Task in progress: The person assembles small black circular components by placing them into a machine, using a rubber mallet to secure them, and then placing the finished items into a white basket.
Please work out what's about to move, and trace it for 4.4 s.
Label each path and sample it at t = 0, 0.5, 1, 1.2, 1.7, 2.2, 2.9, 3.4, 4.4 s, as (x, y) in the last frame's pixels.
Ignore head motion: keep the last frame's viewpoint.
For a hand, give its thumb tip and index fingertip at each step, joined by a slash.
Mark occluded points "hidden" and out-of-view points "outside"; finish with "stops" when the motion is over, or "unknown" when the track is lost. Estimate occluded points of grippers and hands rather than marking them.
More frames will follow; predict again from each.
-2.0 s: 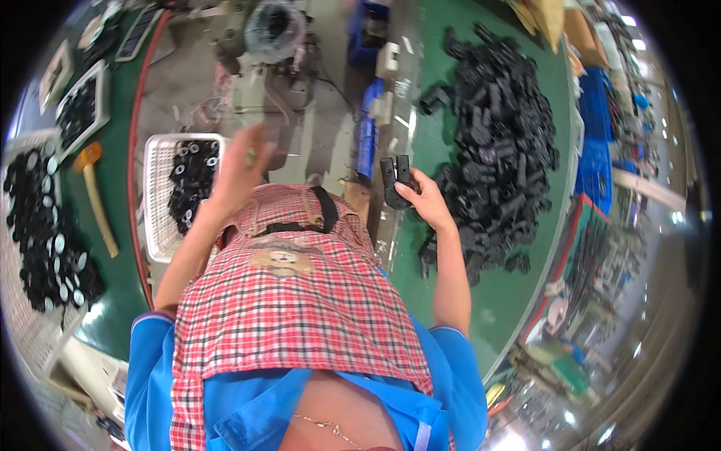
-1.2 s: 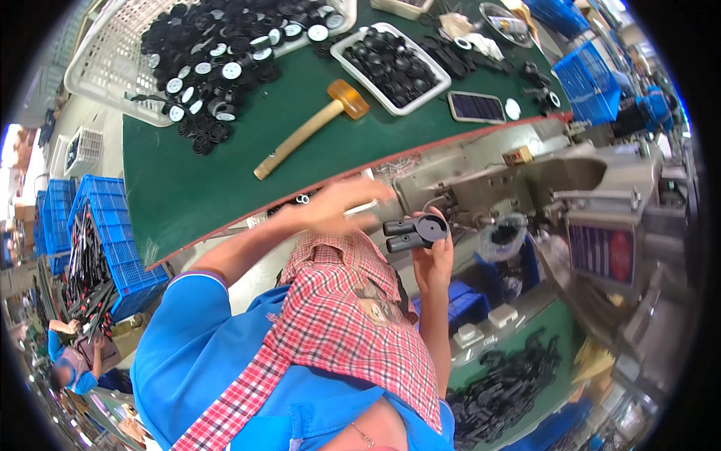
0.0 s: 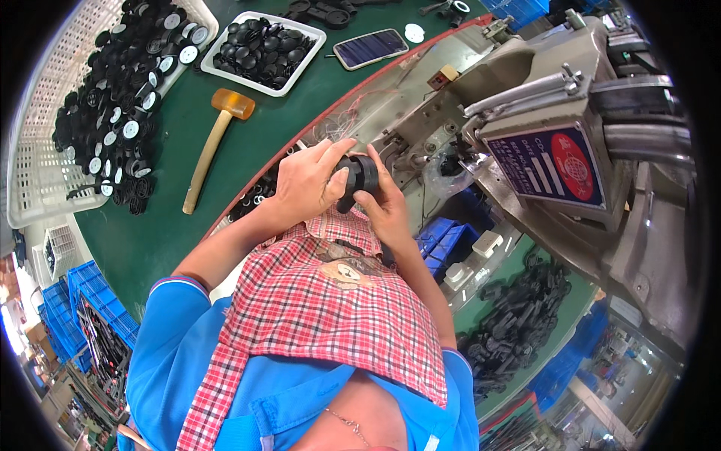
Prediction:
black two-pronged plastic joint housing: (358, 180) (380, 186) (397, 175) (428, 168) (436, 171) (450, 168) (438, 169) (438, 171) (288, 164)
white-faced round disc insert: (342, 169) (379, 165) (407, 163) (440, 157) (451, 163) (464, 158) (451, 160) (450, 162) (302, 156)
left hand: (347, 168)/(350, 141) (381, 168)/(378, 155) (404, 148)/(396, 153) (439, 143)/(425, 145) (454, 150)/(434, 146) (453, 145)/(444, 142) (451, 150)/(427, 154) (427, 166)/(406, 181) (277, 162)/(268, 168)
right hand: (352, 195)/(369, 149) (357, 204)/(384, 152) (411, 177)/(421, 158) (443, 169)/(447, 159) (454, 172)/(451, 164) (463, 168)/(459, 163) (455, 170)/(451, 164) (455, 172)/(454, 166) (460, 170)/(461, 168)

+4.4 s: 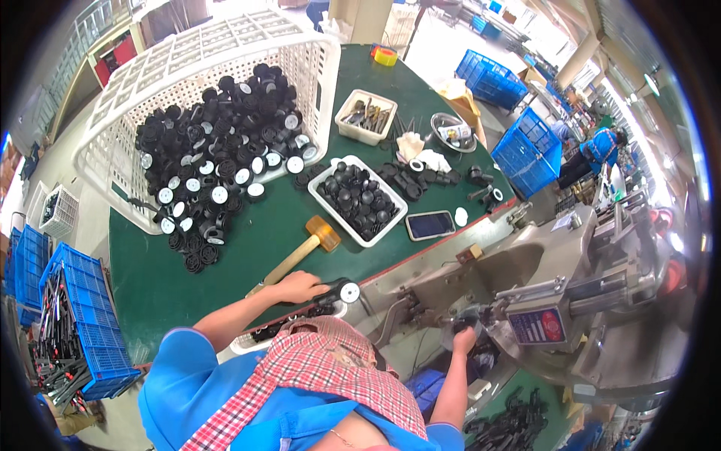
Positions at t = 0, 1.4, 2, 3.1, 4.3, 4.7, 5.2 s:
black two-pronged plastic joint housing: (337, 294) (325, 267) (325, 267) (330, 269) stops
white-faced round disc insert: (349, 292) (336, 263) (336, 263) (339, 261) (333, 261) stops
white-faced round disc insert: (256, 191) (256, 191) (263, 197) (267, 219) stops
left hand: (329, 289)/(317, 291) (295, 245)/(285, 246) (271, 208)/(264, 192) (359, 215)/(358, 208) (329, 262)/(325, 255) stops
right hand: (462, 328)/(463, 326) (459, 322)/(458, 323) (408, 338)/(415, 328) (333, 275)/(340, 250) (328, 276)/(335, 249) stops

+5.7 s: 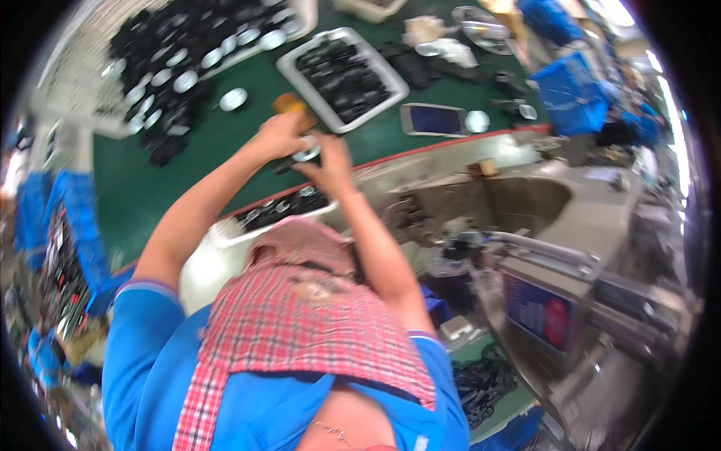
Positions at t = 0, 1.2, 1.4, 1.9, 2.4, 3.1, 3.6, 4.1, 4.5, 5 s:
black two-pronged plastic joint housing: hidden hidden hidden hidden hidden (370, 384) (409, 362) (348, 252) (352, 217) (364, 231)
white-faced round disc insert: (233, 100) (233, 100) (233, 100) (233, 100) (233, 100) (233, 100) (233, 100) (233, 100) (268, 109) (359, 217)
orange rubber mallet with wooden handle: (274, 122) (271, 164) (260, 154) (251, 127) (261, 145) stops
left hand: (307, 143)/(299, 126) (275, 160)/(262, 153) (279, 164)/(264, 161) (259, 135)/(251, 118) (318, 203)/(318, 204) (334, 275)/(342, 263) (375, 328)/(386, 319) (313, 200)/(318, 188) (280, 124)/(285, 101) (352, 233)/(383, 212)
right hand: (299, 166)/(312, 133) (302, 167)/(313, 137) (302, 167)/(314, 136) (302, 174)/(316, 146) (334, 252)/(350, 238) (396, 381)/(409, 387) (403, 372)/(437, 356) (357, 265)/(373, 224) (369, 223)/(369, 191) (380, 235)/(376, 201)

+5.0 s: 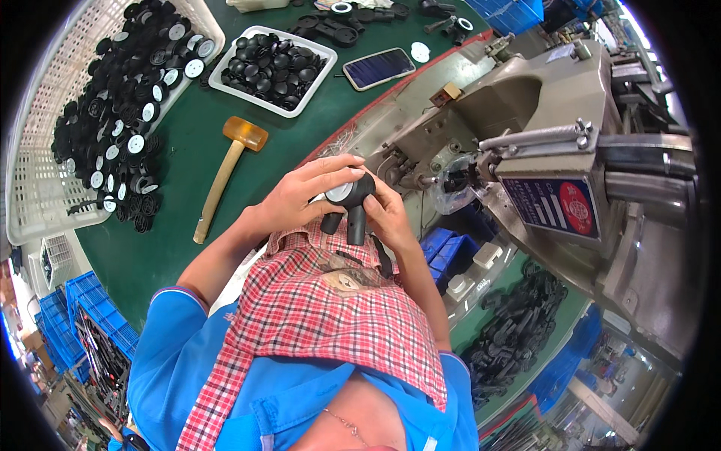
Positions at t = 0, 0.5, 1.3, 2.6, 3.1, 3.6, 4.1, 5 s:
black two-pronged plastic joint housing: (351, 201) (388, 202) (430, 185) (278, 162) (269, 162) stops
white-faced round disc insert: (339, 189) (393, 187) (441, 177) (288, 151) (275, 152) stops
left hand: (341, 207)/(360, 175) (382, 180)/(382, 174) (413, 182)/(396, 191) (267, 166)/(256, 184) (285, 82)/(281, 79) (271, 136)/(270, 143) (271, 152)/(264, 163) (228, 160)/(218, 159)
right hand: (368, 198)/(353, 168) (399, 194)/(403, 171) (439, 202)/(431, 196) (450, 180)/(451, 178) (455, 177)/(457, 175) (446, 180)/(442, 176) (404, 206)/(412, 194) (277, 170)/(276, 138)

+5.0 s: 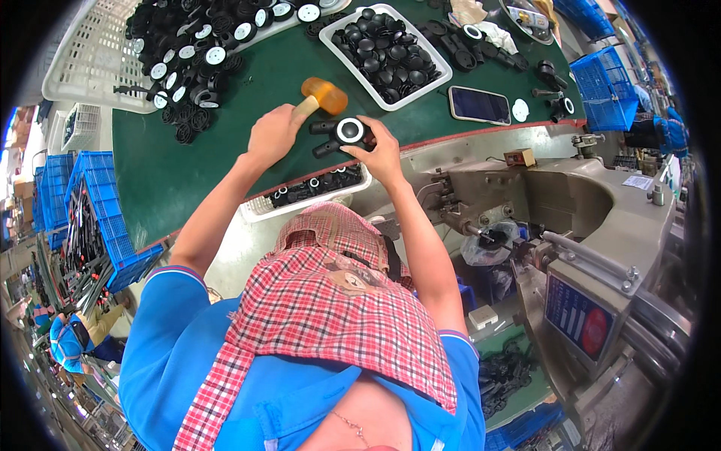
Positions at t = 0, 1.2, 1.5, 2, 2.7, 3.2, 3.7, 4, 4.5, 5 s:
black two-pronged plastic joint housing: (341, 136) (348, 186) hidden hidden hidden hidden hidden hidden hidden hidden
black two-pronged plastic joint housing: hidden hidden (400, 384) (397, 375) (390, 278) (368, 221) (413, 207) (455, 243) (476, 266) (485, 247)
white-faced round disc insert: hidden hidden hidden hidden hidden hidden (419, 178) (449, 222) (451, 262) (492, 240)
orange rubber mallet with wooden handle: (294, 121) (291, 108) (287, 98) (284, 111) stops
left hand: (304, 116)/(294, 109) (298, 107)/(287, 105) (296, 93)/(283, 81) (411, 240)/(421, 229) (380, 243)/(389, 239) (231, 86)/(215, 76) (394, 190)/(415, 162) (425, 238)/(453, 215) (447, 248)/(464, 221) (497, 228)/(494, 223)
right hand: (345, 149)/(358, 119) (346, 197)/(350, 199) (373, 233)/(385, 222) (373, 363)/(389, 373) (389, 275)/(424, 232) (426, 209)/(389, 180) (448, 201)/(425, 173) (453, 233)/(454, 194) (435, 262)/(470, 227) (488, 249)/(485, 236)

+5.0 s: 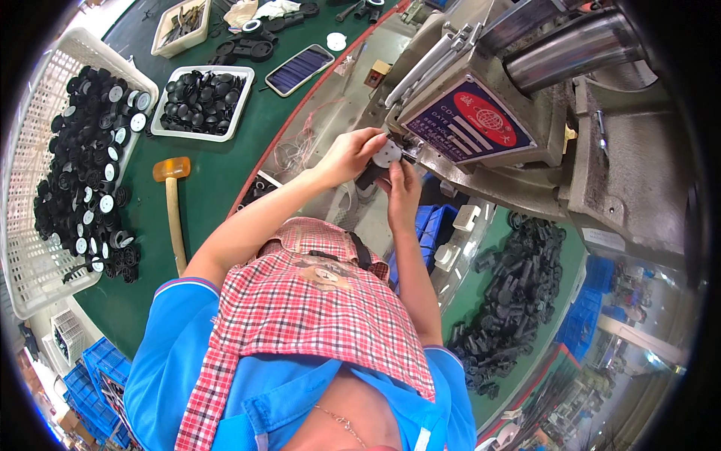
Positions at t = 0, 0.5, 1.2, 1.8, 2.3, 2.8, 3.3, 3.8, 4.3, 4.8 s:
black two-pronged plastic joint housing: (377, 165) (377, 165) (378, 163) (208, 193) stops
white-faced round disc insert: (386, 153) (388, 154) (389, 155) (211, 183) stops
small black domed cap: hidden hidden hidden hidden hidden (195, 125) (200, 176) (217, 184) stops
left hand: (382, 141)/(381, 139) (366, 161)/(353, 174) (369, 161)/(355, 176) (203, 183)/(196, 178) (216, 116)/(218, 111) (200, 125)/(199, 117) (199, 170)/(201, 164) (212, 184)/(209, 182) (220, 177)/(206, 178) (177, 207)/(170, 204)
right hand: (395, 163)/(388, 156) (399, 165)/(391, 163) (378, 187)/(372, 188) (411, 158)/(414, 155) (405, 152)/(410, 149) (408, 152)/(412, 148) (405, 153)/(408, 146) (384, 162)/(388, 152) (253, 197)/(243, 167) (225, 197)/(215, 169)

